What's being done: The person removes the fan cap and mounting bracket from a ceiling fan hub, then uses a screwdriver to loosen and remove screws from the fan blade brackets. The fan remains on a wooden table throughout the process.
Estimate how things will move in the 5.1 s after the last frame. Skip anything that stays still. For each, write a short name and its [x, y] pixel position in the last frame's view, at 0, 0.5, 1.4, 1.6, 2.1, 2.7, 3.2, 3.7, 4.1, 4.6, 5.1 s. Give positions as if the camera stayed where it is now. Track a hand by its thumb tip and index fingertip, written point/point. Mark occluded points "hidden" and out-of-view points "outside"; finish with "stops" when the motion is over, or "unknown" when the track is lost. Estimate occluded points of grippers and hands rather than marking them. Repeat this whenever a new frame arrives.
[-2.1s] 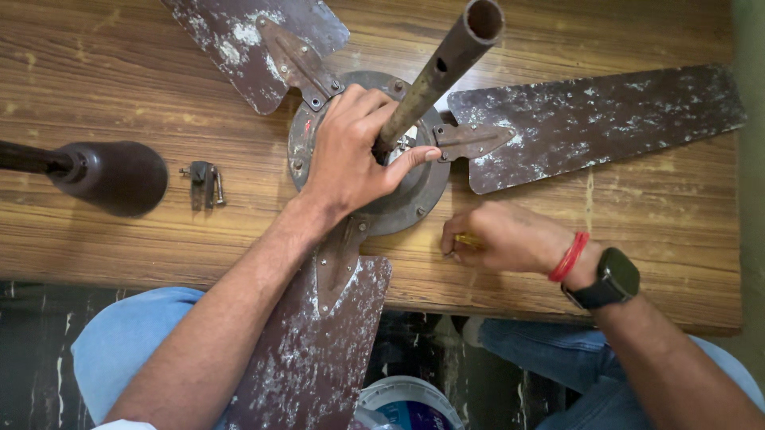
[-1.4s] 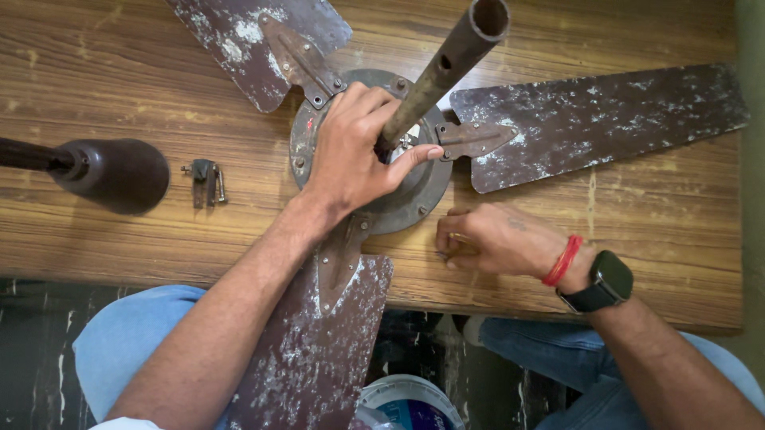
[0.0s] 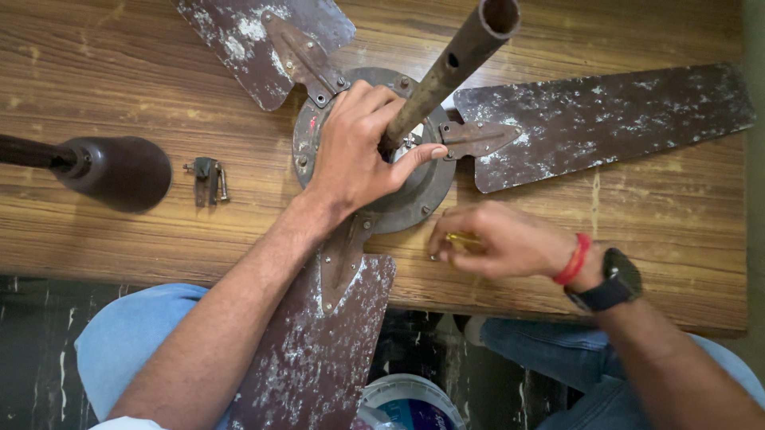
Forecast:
yellow screwdriver: [461, 239] [495, 157] [485, 136] [484, 139] [480, 144] [475, 147] [477, 147] [476, 145] stops
right hand: [449, 254]/[433, 252] [510, 147]/[505, 98] [491, 143]/[499, 104] [487, 145]/[492, 105] [482, 147]/[488, 111] [484, 150]/[484, 121] [484, 147]/[493, 117] stops

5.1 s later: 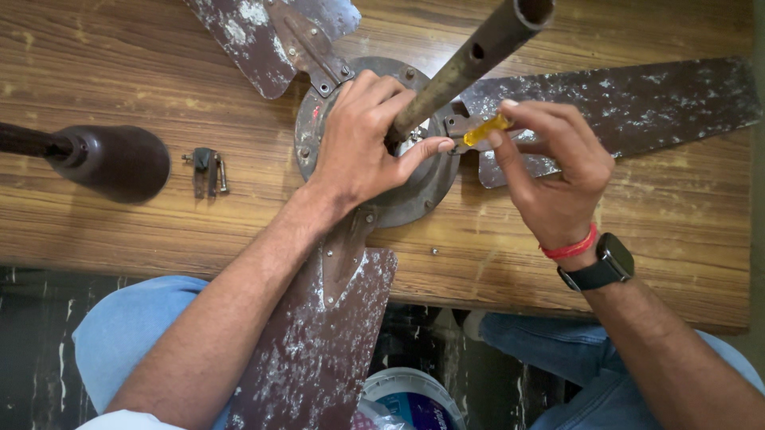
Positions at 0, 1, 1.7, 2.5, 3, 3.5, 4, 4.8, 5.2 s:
right hand: [493, 133]/[504, 105] [495, 134]/[509, 116] [499, 132]/[511, 116] [501, 132]/[511, 116] [503, 131]/[511, 116] [510, 131]/[517, 118] stops

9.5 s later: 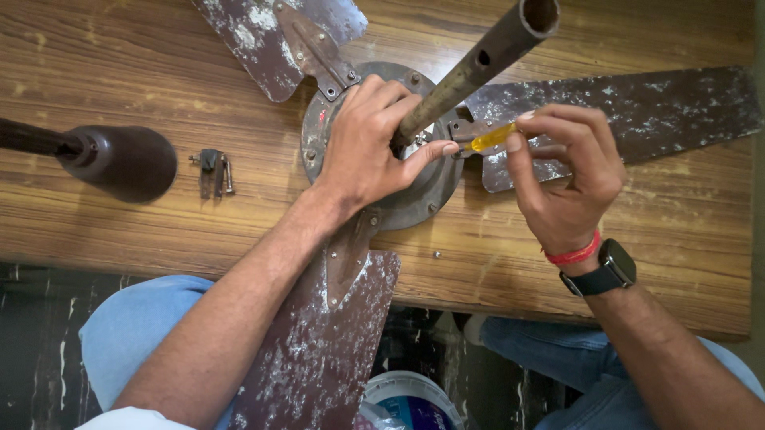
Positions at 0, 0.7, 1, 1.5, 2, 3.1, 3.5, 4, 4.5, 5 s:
right hand: [516, 132]/[523, 119] [516, 131]/[522, 121] [514, 132]/[523, 122] [512, 129]/[522, 117] [508, 129]/[518, 115] [498, 138]/[506, 119] [501, 138]/[509, 120] [504, 137]/[512, 117] stops

